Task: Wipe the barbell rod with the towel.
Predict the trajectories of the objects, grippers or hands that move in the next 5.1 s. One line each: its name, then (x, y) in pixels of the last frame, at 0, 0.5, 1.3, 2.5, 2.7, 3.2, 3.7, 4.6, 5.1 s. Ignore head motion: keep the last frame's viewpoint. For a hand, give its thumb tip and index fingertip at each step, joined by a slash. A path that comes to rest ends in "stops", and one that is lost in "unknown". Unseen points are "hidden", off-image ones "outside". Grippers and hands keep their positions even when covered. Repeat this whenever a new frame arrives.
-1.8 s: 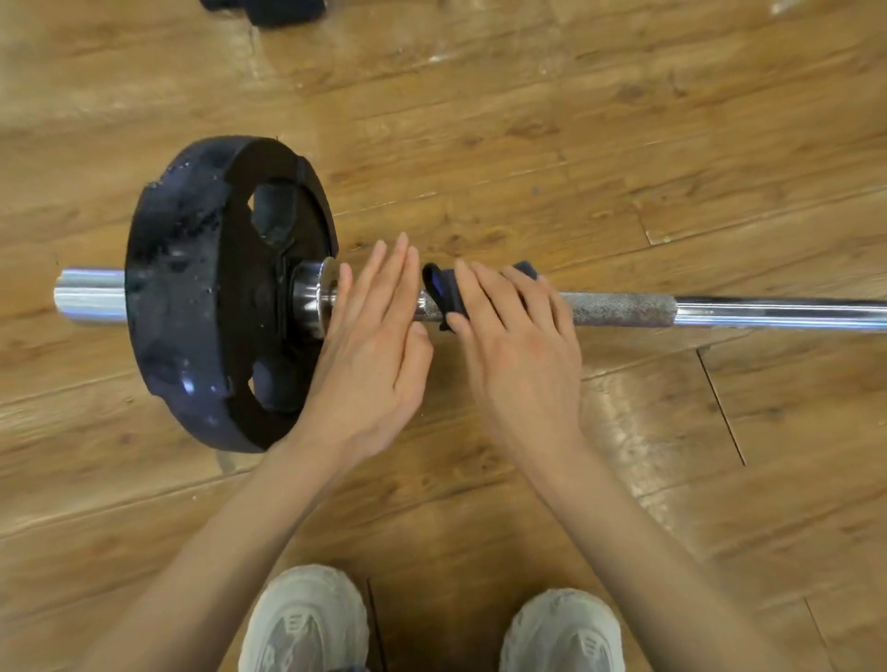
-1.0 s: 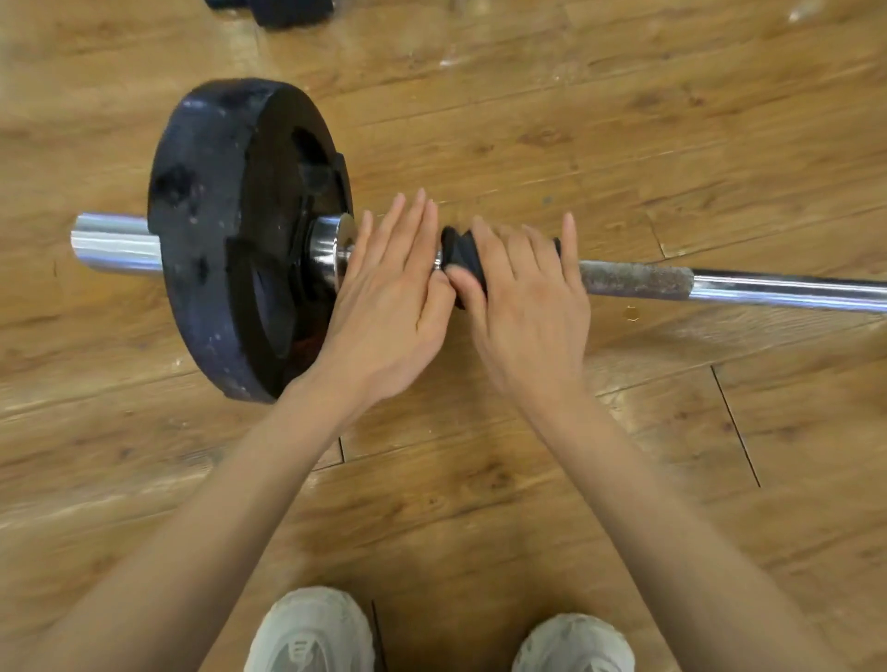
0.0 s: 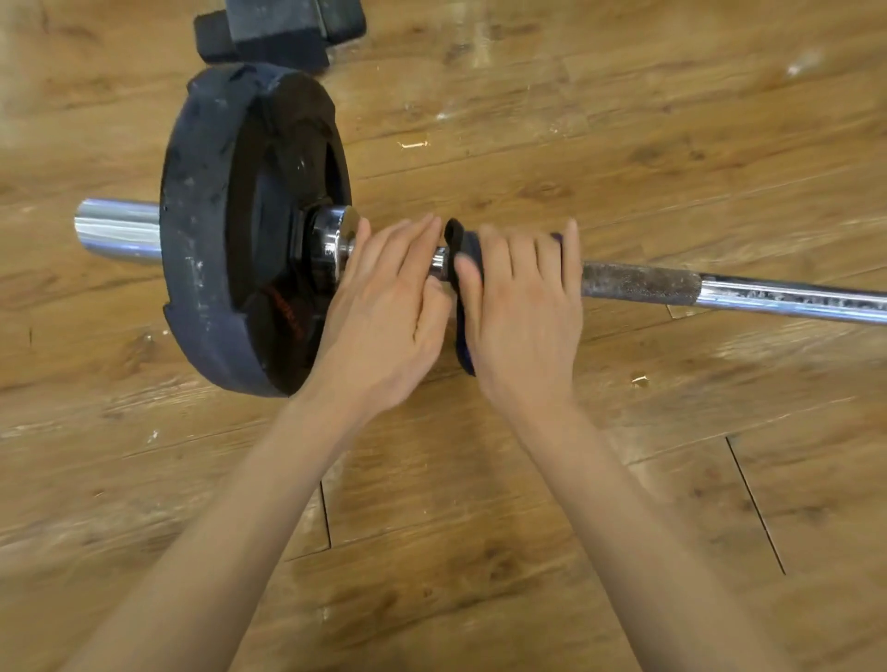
barbell with black weight plates: (826, 302) (845, 365) outside outside outside outside outside outside outside
small dark towel: (503, 280) (493, 345) (559, 406) (704, 493) (625, 487) (661, 538) (607, 581) (607, 633) (625, 612)
left hand: (432, 272)/(430, 218) (432, 357)/(425, 280) (444, 436)/(432, 347) (474, 506)/(458, 409) (486, 505)/(473, 412) (481, 553)/(471, 457) (506, 635)/(493, 514) (509, 658)/(494, 540) (518, 636)/(496, 523)
right hand: (475, 243)/(497, 246) (461, 261)/(483, 321) (534, 380)/(541, 395) (692, 454)/(687, 447) (605, 443)/(607, 456) (659, 494)/(647, 486) (580, 572)/(578, 539) (562, 520)/(586, 578) (625, 582)/(610, 566)

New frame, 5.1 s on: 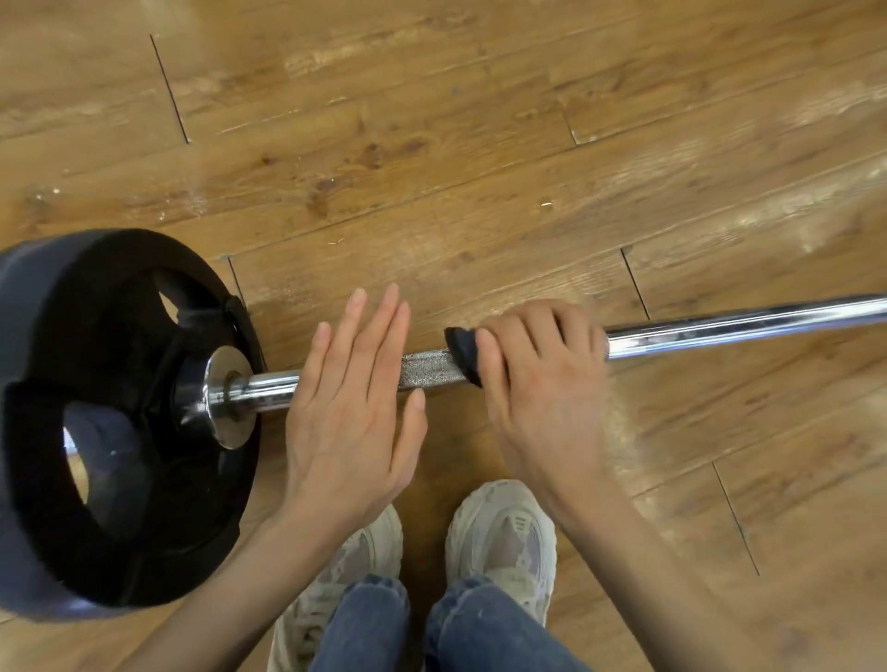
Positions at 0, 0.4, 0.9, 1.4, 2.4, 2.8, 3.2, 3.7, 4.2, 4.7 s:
barbell with black weight plates: (759, 326) (759, 302) (751, 263) (719, 197) (751, 150) (750, 154) (753, 183) (762, 233) (774, 270) (753, 269)
small dark towel: (506, 353) (497, 333) (524, 286) (514, 206) (570, 184) (574, 178) (572, 210) (567, 247) (606, 292) (588, 277)
left hand: (415, 375)/(393, 295) (411, 341)/(387, 266) (405, 264)/(380, 227) (408, 203)/(401, 157) (485, 152)/(469, 99) (480, 164)/(471, 112) (488, 211)/(475, 147) (499, 262)/(480, 192) (515, 288)/(501, 223) (501, 262)/(482, 225)
right hand: (499, 319)/(499, 330) (488, 307)/(487, 297) (533, 272)/(521, 244) (498, 179)/(492, 175) (578, 126)/(563, 147) (569, 130)/(563, 162) (581, 152)/(569, 184) (557, 221)/(553, 225) (621, 239)/(602, 260) (567, 234)/(558, 242)

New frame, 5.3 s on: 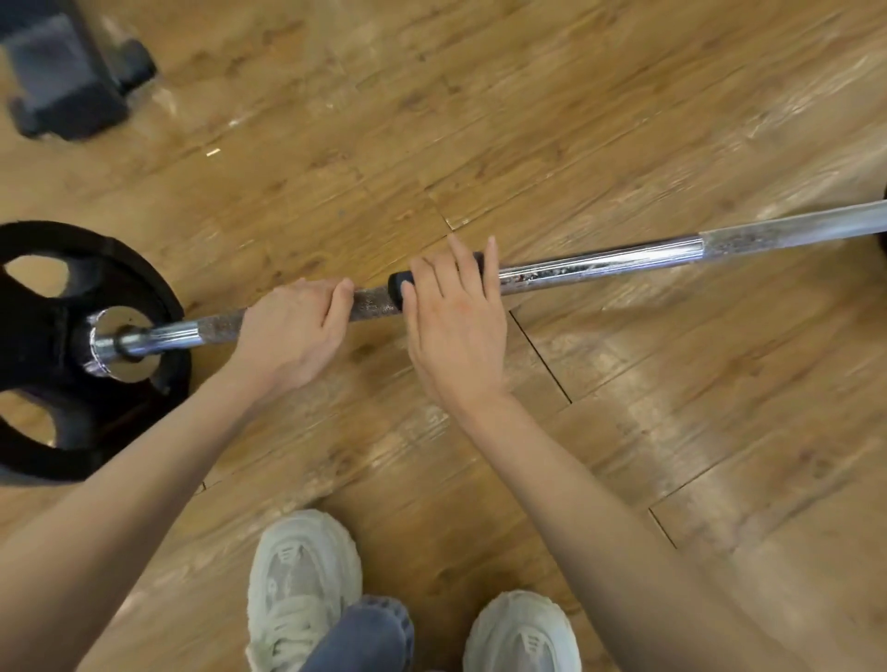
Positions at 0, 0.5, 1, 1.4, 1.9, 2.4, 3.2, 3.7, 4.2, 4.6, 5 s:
barbell with black weight plates: (585, 267) (575, 243) (525, 214) (524, 195) (542, 182) (543, 174) (535, 179) stops
small dark towel: (441, 285) (459, 273) (417, 243) (423, 227) (439, 228) (440, 207) (430, 219) (442, 219) (442, 207) (441, 221) (516, 199)
left hand: (346, 278)/(345, 300) (341, 252)/(343, 275) (363, 266)/(364, 214) (365, 247)/(364, 196) (365, 238)/(362, 190) (366, 214)/(361, 179) (365, 224)/(359, 181) (366, 229)/(357, 183) (396, 227)/(383, 181) (396, 227)/(378, 173) (421, 228)/(408, 171)
right hand: (413, 276)/(425, 263) (455, 238)/(464, 235) (394, 239)/(404, 214) (409, 236)/(410, 190) (441, 227)/(433, 177) (407, 216)/(414, 176) (412, 179)/(426, 211) (425, 215)/(434, 209) (403, 199)/(411, 196) (432, 207)/(427, 183) (496, 193)/(495, 165)

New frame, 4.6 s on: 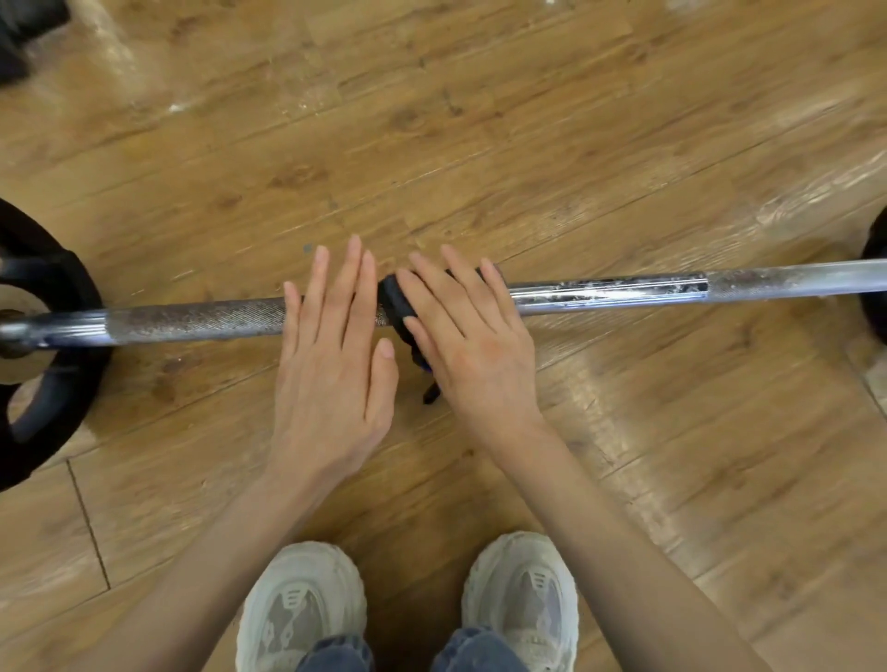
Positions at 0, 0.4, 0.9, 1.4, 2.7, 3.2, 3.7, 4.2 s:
barbell with black weight plates: (552, 298) (552, 292) (550, 287) (547, 256) (525, 149) (527, 186) (542, 271) (558, 301)
small dark towel: (432, 313) (526, 300) (496, 295) (534, 261) (484, 164) (534, 224) (543, 273) (567, 295)
left hand: (377, 327)/(360, 249) (408, 329)/(398, 251) (407, 323)/(398, 246) (408, 287)/(396, 212) (395, 146)/(389, 121) (401, 203)/(391, 157) (420, 316)/(398, 231) (454, 346)/(449, 257)
right hand: (424, 298)/(419, 262) (503, 292)/(505, 251) (455, 278)/(454, 244) (515, 255)/(511, 215) (466, 183)/(459, 118) (472, 145)/(494, 186) (491, 206)/(509, 259) (547, 259)/(540, 284)

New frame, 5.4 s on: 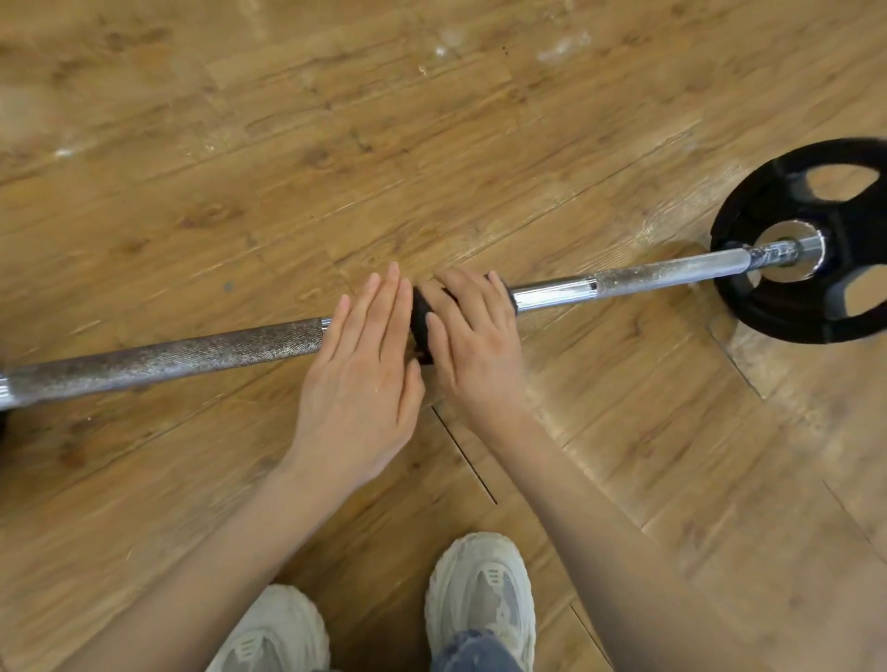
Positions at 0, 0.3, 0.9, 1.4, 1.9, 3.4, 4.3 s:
barbell with black weight plates: (471, 308) (474, 304) (472, 297) (474, 300) (484, 305) (481, 309) (480, 292)
small dark towel: (457, 316) (492, 306) (480, 301) (534, 290) (555, 298) (569, 294) (618, 275)
left hand: (411, 349)/(396, 276) (409, 342)/(396, 271) (421, 338)/(402, 269) (431, 350)/(395, 275) (465, 282)/(438, 226) (500, 293)/(475, 243) (497, 274)/(463, 230)
right hand: (441, 302)/(431, 283) (466, 291)/(457, 276) (466, 309)/(456, 268) (513, 256)/(512, 281) (527, 298)/(525, 288) (550, 261)/(546, 284) (624, 236)/(604, 252)

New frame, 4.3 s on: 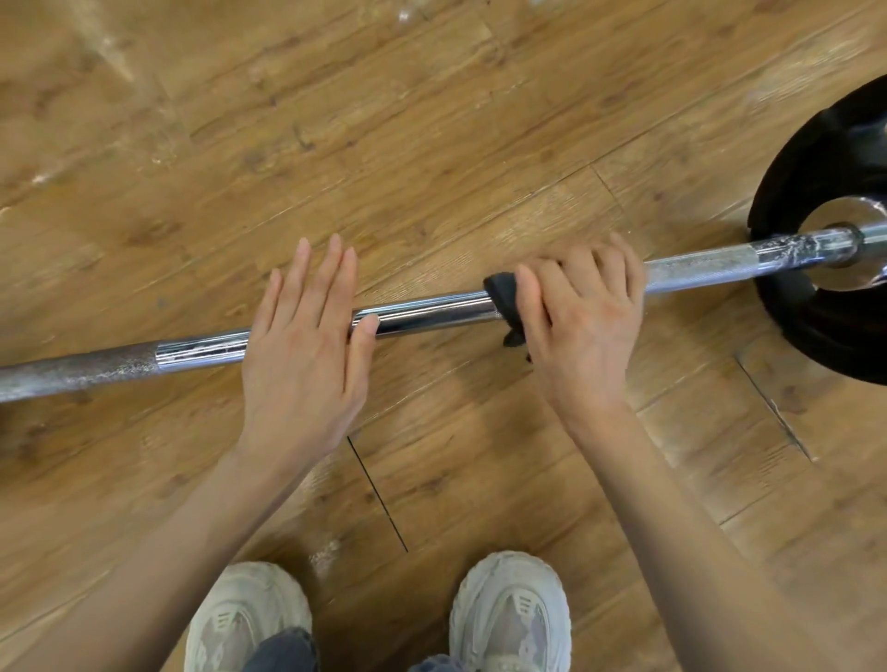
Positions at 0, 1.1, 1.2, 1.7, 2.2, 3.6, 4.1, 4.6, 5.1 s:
barbell with black weight plates: (353, 324) (320, 217) (318, 216) (323, 253) (322, 327) (331, 405) (334, 410) (346, 413) (341, 390)
small dark towel: (543, 301) (546, 169) (530, 202) (515, 229) (515, 280) (559, 402) (512, 367) (633, 359) (655, 324)
left hand: (364, 305)/(340, 249) (337, 170)/(338, 214) (338, 168)/(339, 208) (352, 214)/(336, 186) (388, 299)/(376, 243) (424, 358)/(412, 297) (429, 362)/(414, 308) (459, 365)/(438, 307) (449, 336)/(430, 285)
right hand: (538, 253)/(537, 268) (542, 146)/(536, 146) (469, 160)/(469, 156) (494, 182)/(497, 207) (491, 212)/(506, 268) (498, 301)/(525, 338) (488, 326)/(497, 349) (634, 305)/(630, 330) (654, 281)/(637, 307)

